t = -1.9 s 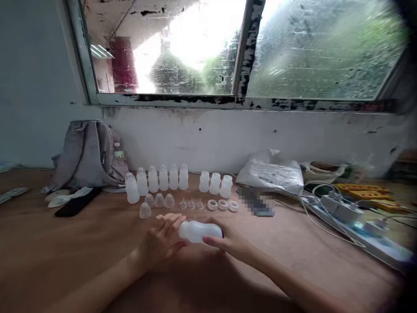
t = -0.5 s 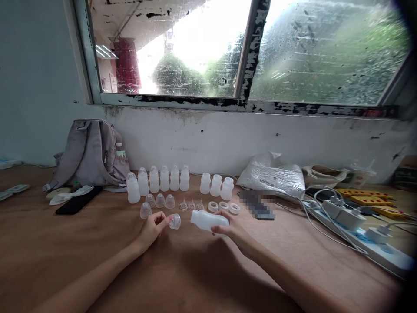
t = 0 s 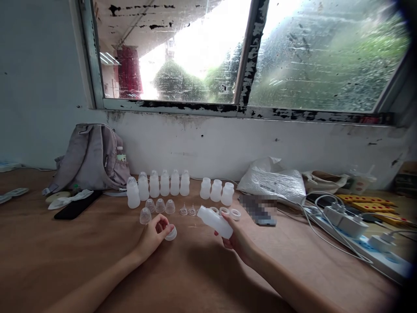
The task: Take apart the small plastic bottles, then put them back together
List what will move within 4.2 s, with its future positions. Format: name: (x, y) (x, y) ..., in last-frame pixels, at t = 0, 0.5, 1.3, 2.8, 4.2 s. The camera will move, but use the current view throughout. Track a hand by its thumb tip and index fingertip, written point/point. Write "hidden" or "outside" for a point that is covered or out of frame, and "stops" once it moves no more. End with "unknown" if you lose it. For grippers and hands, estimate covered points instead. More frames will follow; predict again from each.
frosted plastic bottle body: (216, 223) (218, 221) (214, 224) (194, 185) (195, 186)
white screw ring: (171, 234) (173, 235) (178, 233) (180, 226) (177, 224)
clear bottle nipple: (169, 230) (172, 231) (178, 228) (181, 223) (178, 225)
left hand: (174, 225)/(168, 228) (175, 227)/(170, 228) (173, 230)/(175, 226) (182, 232)/(179, 223) (180, 229)/(178, 220)
right hand: (224, 213)/(215, 221) (223, 215)/(215, 215) (212, 235)/(213, 217) (193, 181)/(193, 173) (190, 214)/(186, 213)

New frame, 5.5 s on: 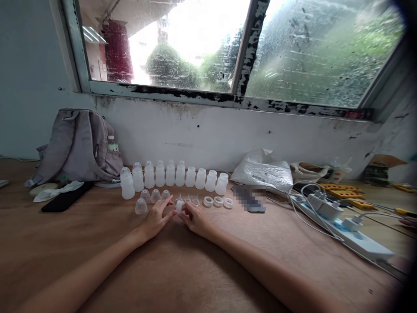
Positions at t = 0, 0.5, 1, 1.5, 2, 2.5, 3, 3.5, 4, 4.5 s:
white screw ring: (180, 209) (210, 211) (213, 209) stops
frosted plastic bottle body: (180, 176) (180, 176) (180, 176) (180, 176) (183, 175) (203, 221) (208, 219) (219, 206) (216, 211) (214, 214)
clear dome cap: (181, 164) (181, 164) (181, 164) (181, 164) (185, 162) (180, 217) (177, 227) (165, 209) (156, 208) (156, 207)
white screw ring: (180, 168) (180, 168) (180, 168) (182, 180) (184, 196) (187, 218) (192, 221) (204, 206) (201, 209) (198, 212)
clear bottle nipple: hidden hidden hidden hidden hidden (182, 217) (186, 222) (198, 205) (195, 210) (192, 212)
left hand: (175, 211)/(175, 197) (176, 218)/(184, 207) (177, 215)/(184, 208) (184, 159)/(184, 156) (189, 161)/(188, 158) (176, 215)/(177, 213) (176, 220)/(178, 230) (166, 214)/(164, 205) (155, 209)/(158, 201) (164, 216)/(166, 202)
right hand: (182, 215)/(181, 212) (215, 213)/(211, 211) (216, 211)/(212, 208) (218, 211)/(213, 208) (218, 210)/(214, 207) (214, 212)/(207, 214) (217, 206)/(215, 211) (224, 199)/(220, 202) (223, 201)/(218, 205) (218, 206)/(216, 209)

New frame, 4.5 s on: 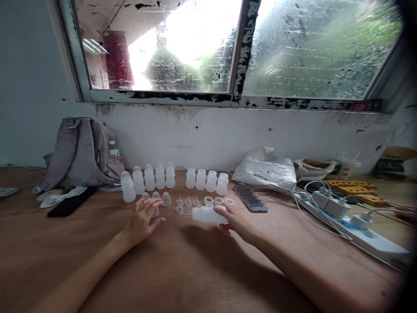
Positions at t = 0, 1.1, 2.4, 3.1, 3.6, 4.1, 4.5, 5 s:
frosted plastic bottle body: (213, 215) (193, 249) (190, 235) (196, 223) (194, 224) (200, 219) (207, 214) (209, 218)
white screw ring: (195, 213) (173, 244) (169, 238) (174, 225) (170, 227) (170, 219) (160, 242) (171, 237)
clear bottle nipple: (190, 213) hidden hidden (169, 226) (167, 227) (165, 218) (160, 237) (170, 232)
left hand: (162, 218)/(164, 204) (171, 243)/(173, 240) (170, 242)/(172, 234) (172, 231)/(174, 218) (170, 223)/(164, 237) (165, 212)/(158, 228) (167, 216)/(153, 227) (169, 219)/(167, 226)
right hand: (215, 206)/(214, 210) (196, 264)/(194, 240) (204, 234)/(198, 223) (208, 220)/(204, 217) (207, 219)/(203, 218) (210, 224)/(206, 218) (212, 224)/(202, 218) (207, 227)/(204, 210)

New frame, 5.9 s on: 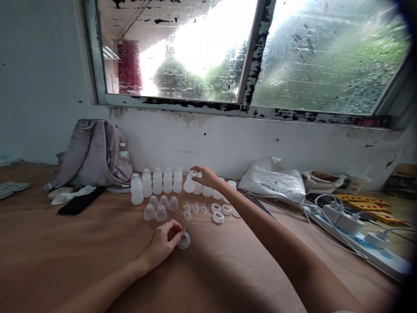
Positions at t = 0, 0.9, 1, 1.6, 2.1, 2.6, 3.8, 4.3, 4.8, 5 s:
white screw ring: (184, 241) (182, 238) (180, 238) (208, 228) (216, 229) (219, 228) (234, 214) (235, 217) stops
clear bottle nipple: (184, 237) (182, 235) (180, 235) (201, 228) (209, 228) (212, 227) (199, 213) stops
left hand: (183, 232)/(183, 233) (186, 240)/(186, 232) (184, 237)/(184, 234) (202, 228)/(202, 227) (207, 226)/(208, 228) (209, 228)/(211, 226) (201, 216)/(202, 213) (201, 216)/(201, 212) (202, 215)/(202, 208) (194, 192)/(194, 185)
right hand: (193, 178)/(190, 171) (186, 179)/(185, 171) (186, 176)/(184, 173) (207, 239)/(205, 224) (213, 239)/(210, 224) (215, 235)/(213, 225) (229, 217)/(226, 209) (232, 222)/(235, 214) (232, 222)/(233, 213) (233, 219)/(234, 211)

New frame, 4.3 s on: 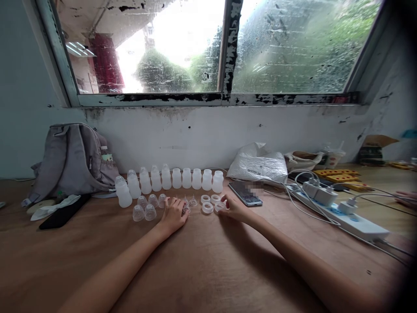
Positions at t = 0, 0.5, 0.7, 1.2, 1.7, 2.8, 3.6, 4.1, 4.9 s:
frosted plastic bottle body: (166, 179) (166, 179) (166, 179) (168, 178) (200, 228) (200, 233) (210, 221) (209, 224) (209, 225)
clear dome cap: (165, 168) (165, 168) (165, 168) (166, 166) (174, 222) (175, 236) (162, 220) (159, 211) (160, 209)
white screw ring with clear nipple: (166, 171) (166, 171) (166, 171) (167, 170) (180, 224) (183, 235) (192, 222) (191, 227) (191, 227)
left hand: (188, 210)/(188, 206) (189, 209)/(188, 202) (179, 187)/(178, 180) (169, 164)/(165, 163) (170, 220)/(172, 217) (178, 228)/(175, 240) (166, 226)/(160, 215) (157, 215)/(158, 202) (159, 212)/(160, 197)
right hand: (219, 211)/(222, 203) (219, 211)/(220, 203) (219, 208)/(220, 200) (222, 199)/(221, 195) (201, 237)/(197, 217) (205, 221)/(206, 228) (211, 207)/(213, 217) (209, 210)/(209, 218) (209, 211)/(208, 218)

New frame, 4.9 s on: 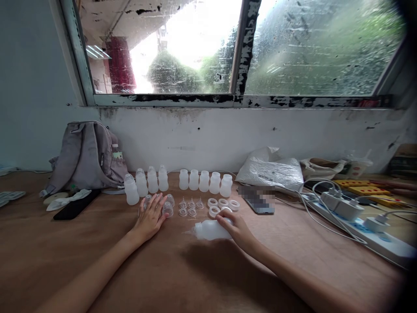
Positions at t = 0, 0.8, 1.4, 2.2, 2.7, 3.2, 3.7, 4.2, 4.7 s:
frosted plastic bottle body: (216, 230) (216, 229) (216, 228) (211, 234) (207, 230) (210, 220) (209, 220) (213, 217) (212, 216)
white screw ring with clear nipple: (197, 230) (199, 229) (198, 229) (190, 234) (186, 230) (190, 218) (186, 218) (186, 223) (193, 238)
left hand: (166, 213)/(168, 197) (181, 207)/(177, 196) (203, 244)/(200, 221) (194, 235)/(189, 239) (185, 218)/(185, 240) (185, 216)/(185, 216) (182, 211)/(180, 224) (183, 213)/(177, 226) (184, 214)/(185, 225)
right hand: (217, 215)/(217, 222) (218, 215)/(218, 222) (218, 215)/(218, 222) (213, 221)/(212, 227) (210, 240)/(210, 225) (213, 222)/(212, 214) (215, 221)/(212, 214) (217, 216)/(216, 211) (218, 212)/(216, 211)

